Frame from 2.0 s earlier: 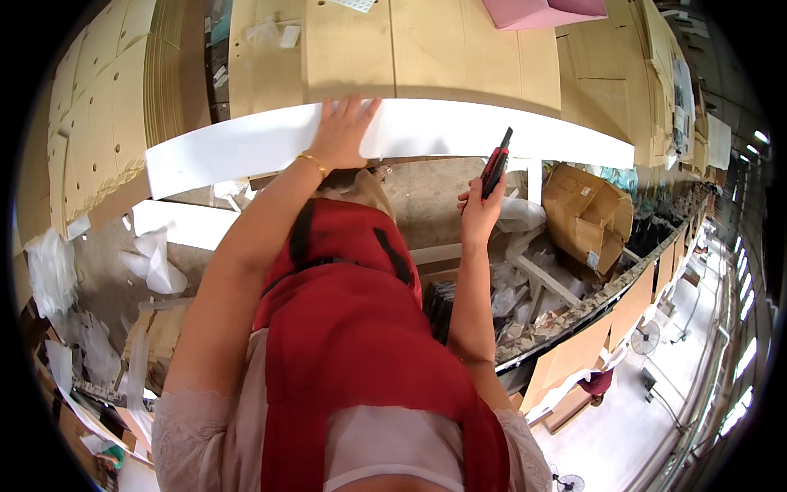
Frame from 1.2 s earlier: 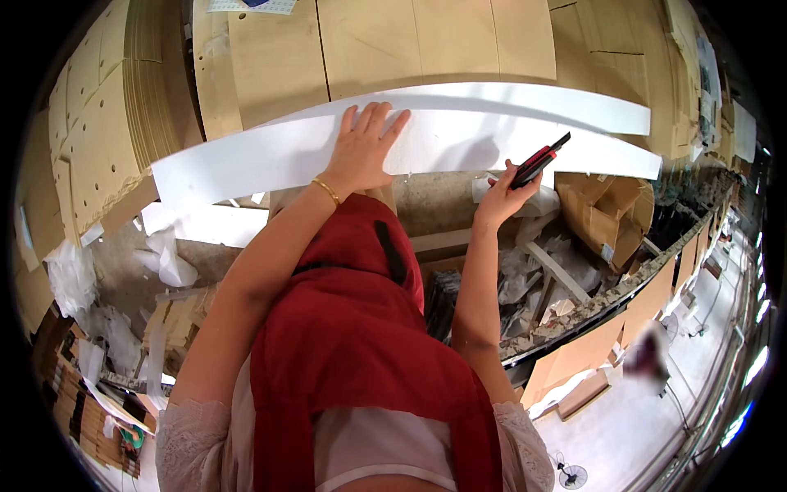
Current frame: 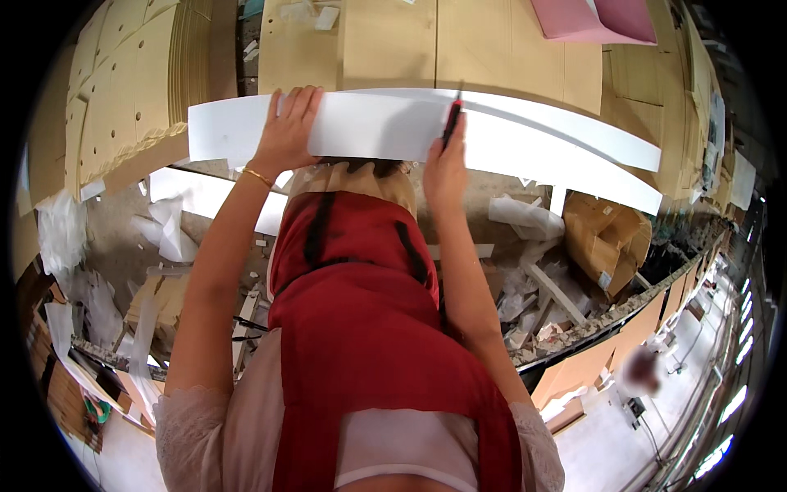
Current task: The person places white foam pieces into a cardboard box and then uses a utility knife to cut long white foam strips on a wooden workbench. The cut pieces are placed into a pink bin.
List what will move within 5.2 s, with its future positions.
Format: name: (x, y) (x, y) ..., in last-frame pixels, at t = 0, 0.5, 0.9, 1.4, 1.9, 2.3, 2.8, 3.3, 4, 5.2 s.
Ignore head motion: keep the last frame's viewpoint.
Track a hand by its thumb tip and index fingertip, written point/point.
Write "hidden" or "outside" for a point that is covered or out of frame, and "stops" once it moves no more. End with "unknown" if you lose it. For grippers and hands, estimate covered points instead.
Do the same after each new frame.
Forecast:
red and black utility knife: (453, 119) (348, 133) (457, 199) (543, 234) (575, 238) (570, 232) (571, 235) (572, 233) (569, 201) (431, 249)
long white foam strip: (418, 127) (405, 126) (412, 126) (470, 179) (525, 184) (507, 193) (514, 214) (518, 209) (518, 162) (513, 162)
long white foam strip: (492, 103) (492, 103) (492, 103) (492, 103) (475, 109) (469, 64) (469, 56) stops
wooden board with drilled holes: (480, 43) (480, 43) (480, 43) (480, 43) (480, 43) (480, 43) (468, 106) (470, 124) (462, 107) (462, 107)
left hand: (323, 154)/(319, 90) (328, 148)/(333, 89) (327, 148)/(330, 87) (407, 201)/(432, 141) (401, 166)/(423, 119) (370, 98)/(389, 62) (457, 137)/(474, 103) (452, 168)/(454, 148) (409, 180)/(412, 144) (408, 173)/(425, 114)
right hand: (432, 144)/(457, 116) (348, 165)/(365, 129) (438, 215)/(469, 197) (535, 217)/(531, 220) (573, 225)/(570, 224) (565, 220)/(565, 218) (560, 225)/(563, 222) (562, 224)/(563, 222) (558, 188)/(559, 190) (426, 254)/(441, 224)

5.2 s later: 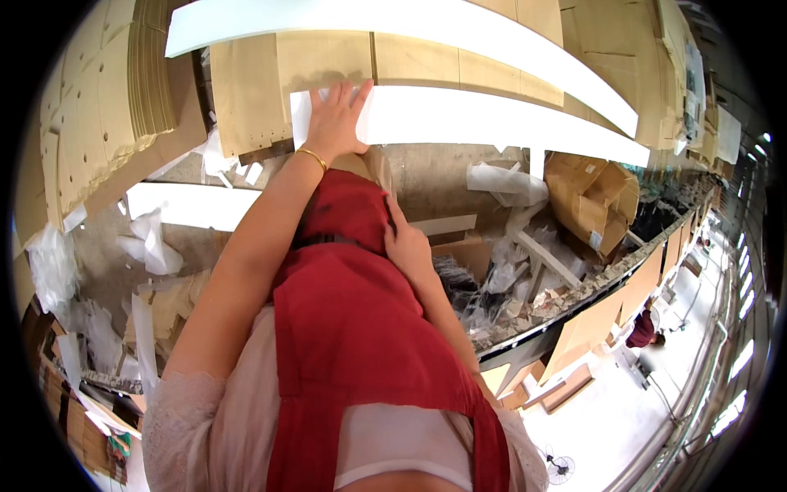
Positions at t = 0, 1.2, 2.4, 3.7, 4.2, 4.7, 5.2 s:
red and black utility knife: (389, 216) (486, 56) hidden (492, 58) stops
long white foam strip: (470, 117) (513, 129) (502, 155) (525, 136) (545, 54) (585, 73) (570, 146)
left hand: (361, 144)/(368, 81) (434, 149)/(448, 102) (481, 187)/(466, 129) (515, 123)/(512, 116) (532, 45)/(515, 24) (557, 60)/(537, 13) (547, 154)/(548, 143)
right hand: (388, 225)/(401, 191) (490, 78)/(496, 61) (649, 93)/(568, 37) unknown

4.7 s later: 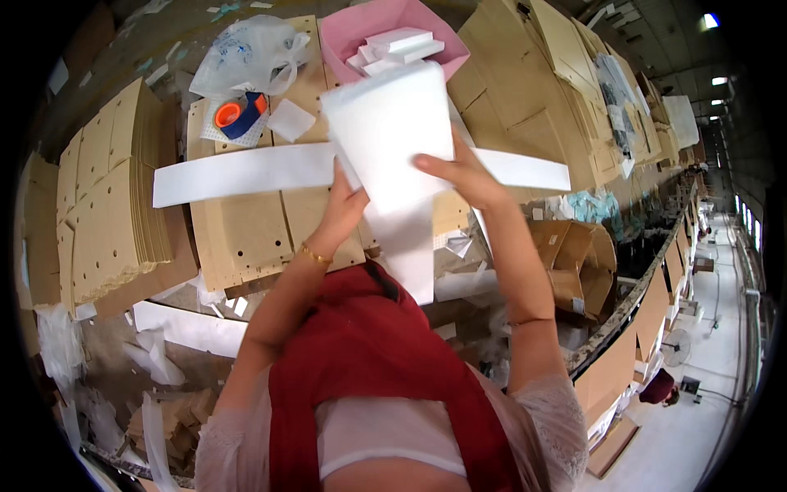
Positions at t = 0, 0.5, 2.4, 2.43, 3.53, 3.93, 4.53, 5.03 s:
long white foam strip: (396, 178) (417, 241) (372, 184) (371, 186) (403, 237) (408, 261) (408, 195) (339, 215)
stack of white foam pieces: hidden (398, 104) (362, 39) stops
stack of white foam pieces: hidden hidden hidden hidden (483, 115) (442, 158) (485, 166) (363, 136)
left hand: (377, 179)/(357, 145) (409, 258)/(412, 247) (390, 219)/(379, 201) (392, 223)/(382, 205) (382, 219)/(377, 190) (392, 238)/(390, 204) (383, 230)/(384, 194) (329, 222)/(327, 203)
right hand: (413, 158)/(422, 121) (408, 85)/(416, 95) (364, 116)/(375, 110) (366, 113)/(377, 110) (510, 117)/(476, 113) (458, 165)/(446, 152) (495, 154)/(474, 143) (392, 168)/(390, 165)

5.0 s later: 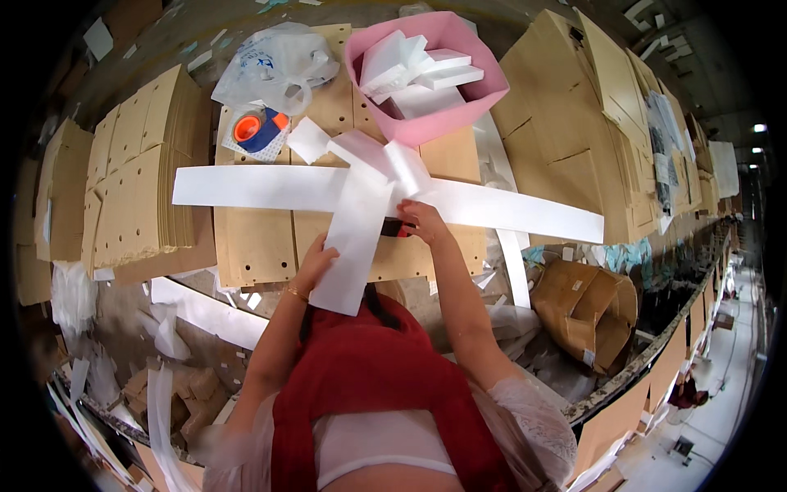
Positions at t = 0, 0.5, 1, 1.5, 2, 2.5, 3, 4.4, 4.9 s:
red and black utility knife: (393, 228) (393, 228) (393, 228) (393, 228) (393, 228) (393, 228) (393, 228) (393, 228) (373, 277)
long white foam strip: (437, 200) (437, 200) (437, 200) (437, 200) (437, 200) (437, 200) (437, 200) (416, 200) (354, 198)
stack of white foam pieces: (387, 164) (373, 165) (366, 168) (347, 180) (441, 30) (419, 82) (394, 100) hidden hidden
left hand: (338, 252)/(340, 231) (324, 261)/(322, 237) (314, 204)/(330, 201) (313, 165)/(319, 170) (444, 41)/(416, 28) (409, 76)/(386, 51) (368, 129)/(330, 99) (327, 220)/(343, 170) (205, 250)/(207, 202)
right hand: (413, 203)/(412, 197) (365, 199)/(371, 159) (399, 201)/(381, 178) (443, 84)/(464, 55) (419, 131)/(424, 119) (384, 220)/(401, 199) (353, 235)/(367, 204) (435, 226)/(440, 212) (371, 277)/(365, 259)

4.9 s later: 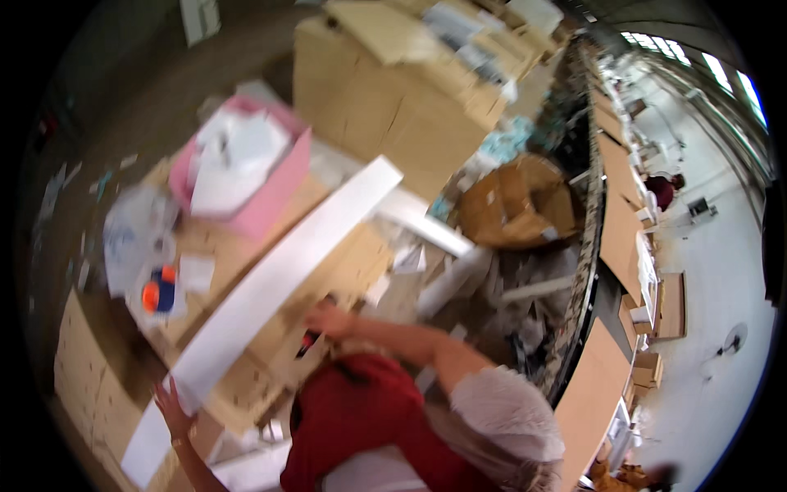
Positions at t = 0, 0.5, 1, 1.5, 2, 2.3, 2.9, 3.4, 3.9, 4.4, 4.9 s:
red and black utility knife: (314, 330) (349, 296) (360, 224) (362, 212) (361, 214) (361, 213) (361, 215) (360, 216) (361, 217) (362, 215) (353, 241)
long white foam strip: (261, 289) (235, 334) (259, 337) (272, 355) (266, 344) (271, 338) (273, 338) (270, 342) (269, 347) (267, 350) (268, 341)
left hand: (198, 417)/(169, 379) (284, 324)/(264, 300) (303, 332)/(288, 304) (321, 329)/(301, 304) (316, 328)/(296, 299) (327, 311)/(311, 287) (327, 310)/(314, 285) stops
right hand: (320, 333)/(304, 324) (357, 307)/(360, 287) (367, 247)/(376, 225) (357, 237)/(371, 221) (355, 238)/(369, 223) (356, 237)/(370, 222) (356, 237)/(370, 223) (357, 237)/(370, 224) (357, 237)/(371, 223) (358, 237)/(372, 222) (362, 259)/(366, 244)

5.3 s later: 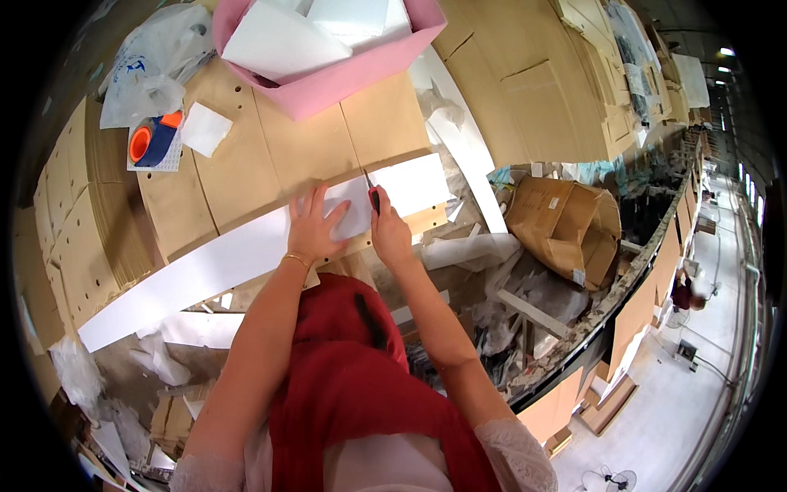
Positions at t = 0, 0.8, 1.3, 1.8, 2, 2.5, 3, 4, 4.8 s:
red and black utility knife: (374, 197) (399, 289) (389, 180) (303, 224) (302, 225) (357, 286) (243, 262) (323, 317) (404, 245)
long white foam strip: (258, 246) (258, 245) (241, 258) (233, 261) (229, 265) (231, 259) (213, 272) (213, 271) (293, 222)
left hand: (344, 242)/(346, 205) (342, 239)/(346, 200) (309, 260)/(283, 204) (291, 260)/(260, 217) (289, 259)/(259, 218) (307, 256)/(275, 206) (245, 284)/(212, 240) (261, 280)/(233, 233) (270, 278)/(244, 224)
right hand: (374, 214)/(383, 189) (404, 293)/(404, 266) (383, 194)/(397, 170) (309, 247)/(309, 210) (309, 249)/(308, 212) (356, 306)/(360, 271) (253, 281)/(243, 248) (321, 340)/(323, 307) (400, 253)/(396, 247)

